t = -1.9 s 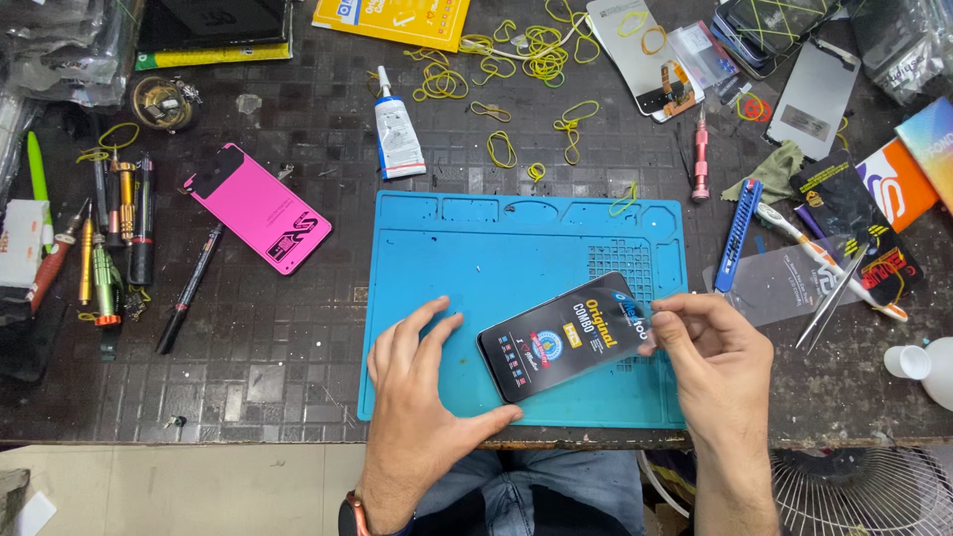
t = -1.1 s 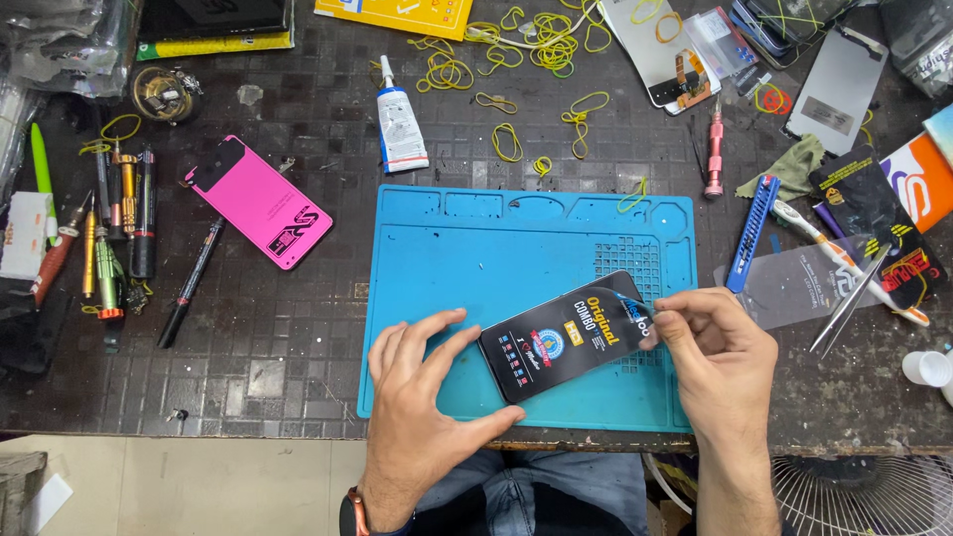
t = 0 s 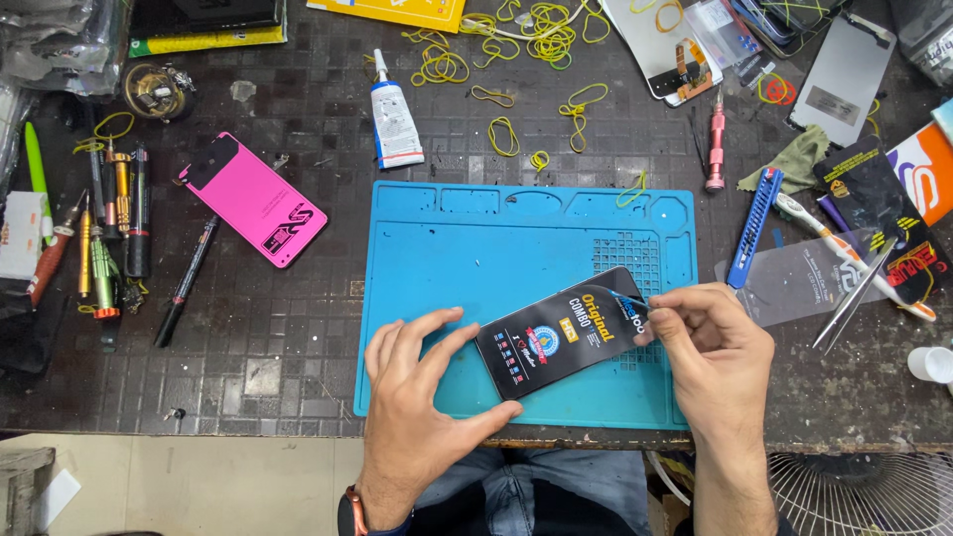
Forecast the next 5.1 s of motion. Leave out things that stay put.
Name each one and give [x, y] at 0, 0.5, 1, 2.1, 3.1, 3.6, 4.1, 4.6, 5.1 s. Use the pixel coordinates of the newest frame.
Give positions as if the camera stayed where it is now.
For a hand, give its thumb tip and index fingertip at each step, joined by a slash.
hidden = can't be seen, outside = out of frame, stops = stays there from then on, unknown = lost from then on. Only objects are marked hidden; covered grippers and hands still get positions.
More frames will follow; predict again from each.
left hand: [511, 411]/[471, 331] [511, 409]/[487, 340] [512, 408]/[497, 354] stops
right hand: [654, 308]/[656, 303] [653, 308]/[656, 303] [652, 309]/[655, 303] [641, 312]/[648, 301] [635, 310]/[642, 292] [637, 307]/[649, 281] [531, 395]/[533, 327] [556, 372]/[549, 311] [601, 342]/[588, 291]

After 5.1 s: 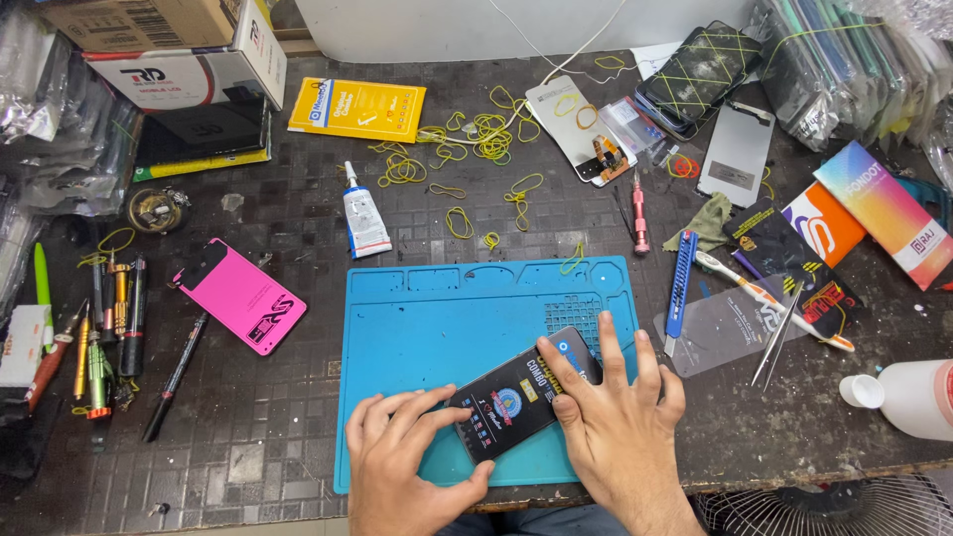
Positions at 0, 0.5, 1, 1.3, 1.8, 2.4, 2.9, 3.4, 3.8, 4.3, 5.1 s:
left hand: [482, 469]/[462, 416] [484, 466]/[463, 415] [483, 468]/[455, 373] [480, 467]/[465, 370] [479, 465]/[466, 372] [482, 465]/[466, 373] [480, 464]/[465, 371] stops
right hand: [560, 396]/[545, 348] [577, 388]/[567, 339] [575, 393]/[577, 340] [577, 395]/[594, 337] [567, 446]/[576, 383] [582, 440]/[598, 378] [578, 437]/[606, 376] [479, 481]/[481, 405] [460, 484]/[455, 409] [491, 470]/[501, 392] [560, 427]/[519, 347]

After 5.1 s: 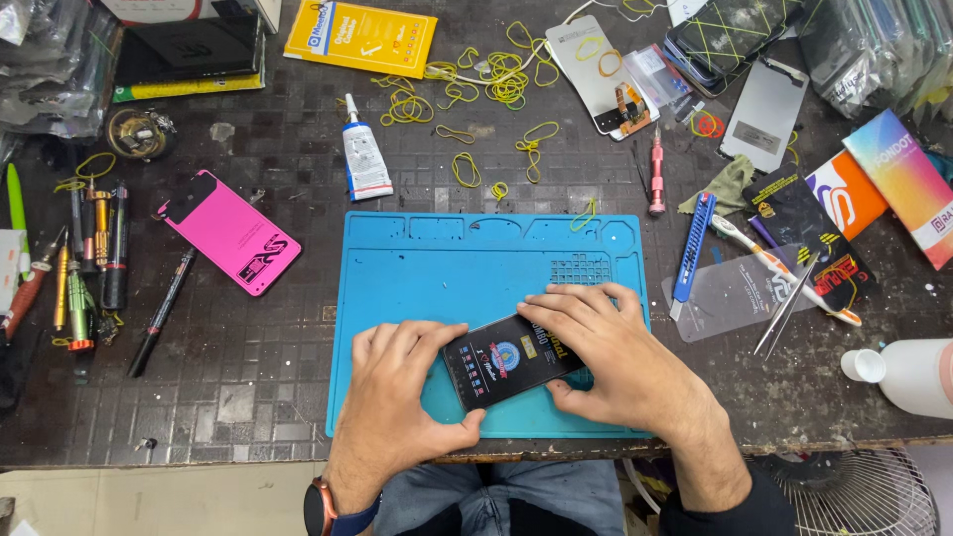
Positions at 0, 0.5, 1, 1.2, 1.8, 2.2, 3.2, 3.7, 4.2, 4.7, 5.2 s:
black smartphone: [524, 353] [524, 353] [526, 352] [525, 353] [523, 351] [523, 352] [528, 354] [521, 369] [520, 377] stops
printed glass screen protector: [524, 353] [524, 353] [526, 352] [525, 353] [523, 351] [523, 352] [528, 354] [521, 369] [520, 377] stops
left hand: [475, 417]/[459, 328] [475, 416]/[457, 328] [477, 415]/[459, 327] [478, 414]/[460, 326] [476, 417]/[457, 326] [474, 418]/[457, 325] [477, 422]/[472, 331] [464, 430]/[469, 340] stops
right hand: [559, 390]/[523, 307] [559, 387]/[533, 297] [560, 387]/[534, 301] [560, 386]/[537, 295] [522, 424]/[525, 352] [549, 398]/[548, 336] [602, 371]/[594, 322] [644, 409]/[637, 355] [581, 451]/[591, 390] [592, 457]/[580, 399] [464, 469]/[462, 395]

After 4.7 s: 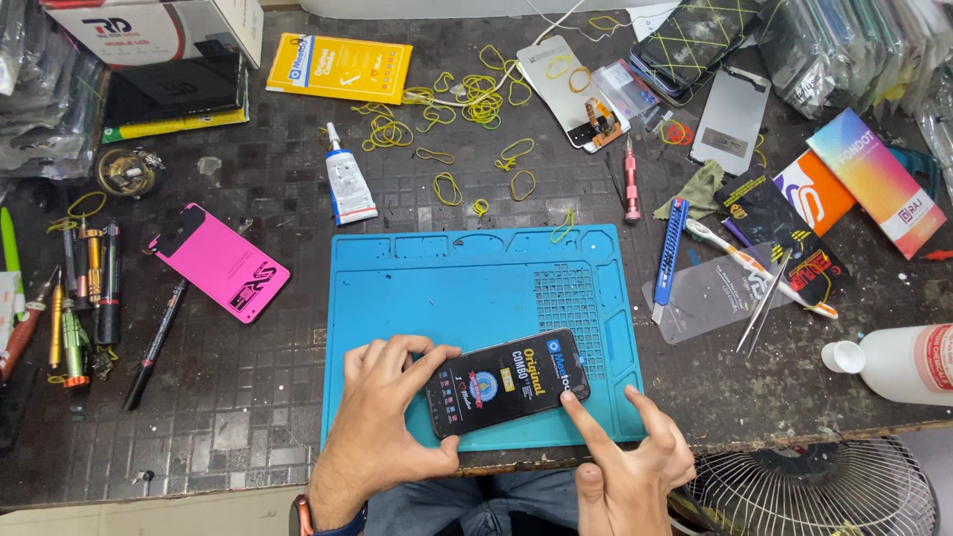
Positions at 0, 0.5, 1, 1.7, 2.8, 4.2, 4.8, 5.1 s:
left hand: [452, 448]/[453, 355] [454, 443]/[455, 355] [452, 455]/[454, 357] [454, 451]/[453, 356] [457, 448]/[434, 327] [462, 447]/[438, 329] stops
right hand: [583, 462]/[570, 405] [457, 481]/[452, 408] [426, 469]/[430, 395] [511, 402]/[541, 339] [455, 421]/[475, 355] [423, 448]/[437, 378] [419, 445]/[426, 379] [421, 453]/[418, 393]

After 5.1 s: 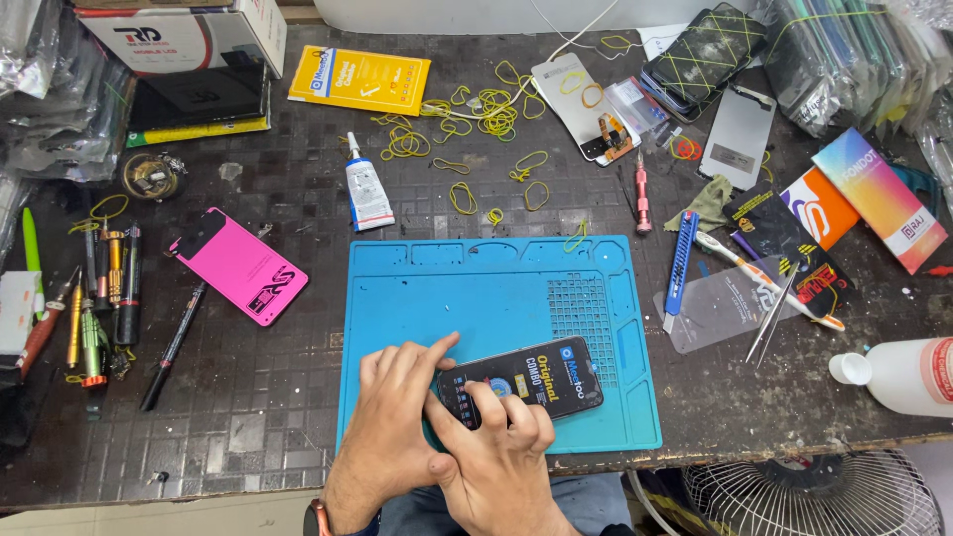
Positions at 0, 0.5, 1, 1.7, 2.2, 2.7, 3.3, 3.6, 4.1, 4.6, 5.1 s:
right hand: [433, 454]/[430, 395] [440, 457]/[447, 392] [438, 486]/[445, 417] [455, 514]/[455, 436] [443, 497]/[450, 420] [433, 470]/[444, 400] [513, 443]/[528, 375] [573, 398]/[586, 346] [567, 391]/[593, 349] [589, 380]/[602, 359] [591, 372]/[601, 370]

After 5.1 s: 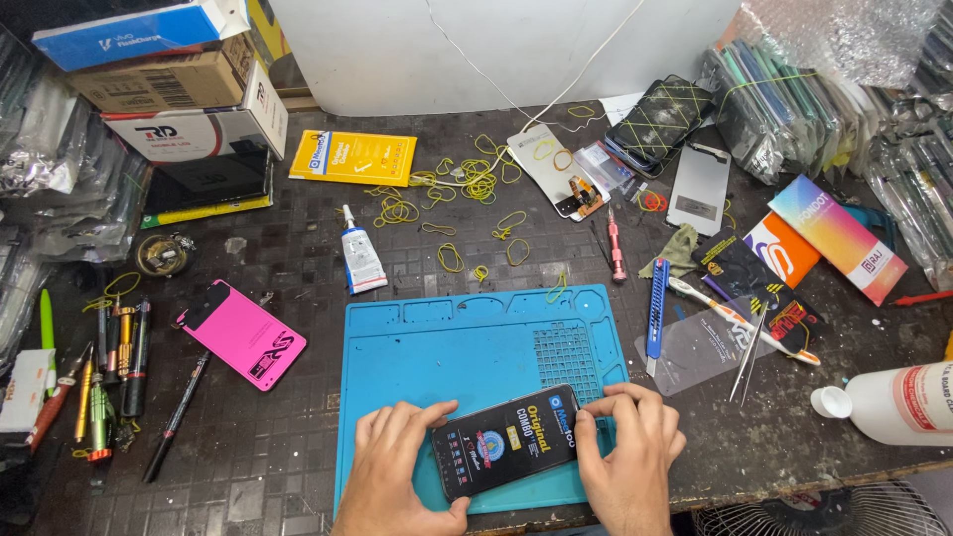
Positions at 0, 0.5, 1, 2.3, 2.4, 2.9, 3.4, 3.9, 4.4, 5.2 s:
right hand: [582, 419]/[591, 416] [576, 436]/[583, 401] [576, 471]/[578, 430] [559, 471]/[583, 417] [557, 470]/[583, 415] [565, 482]/[589, 424] [559, 474]/[579, 419] [553, 448]/[571, 398] [555, 425]/[558, 385] [563, 423]/[562, 392]

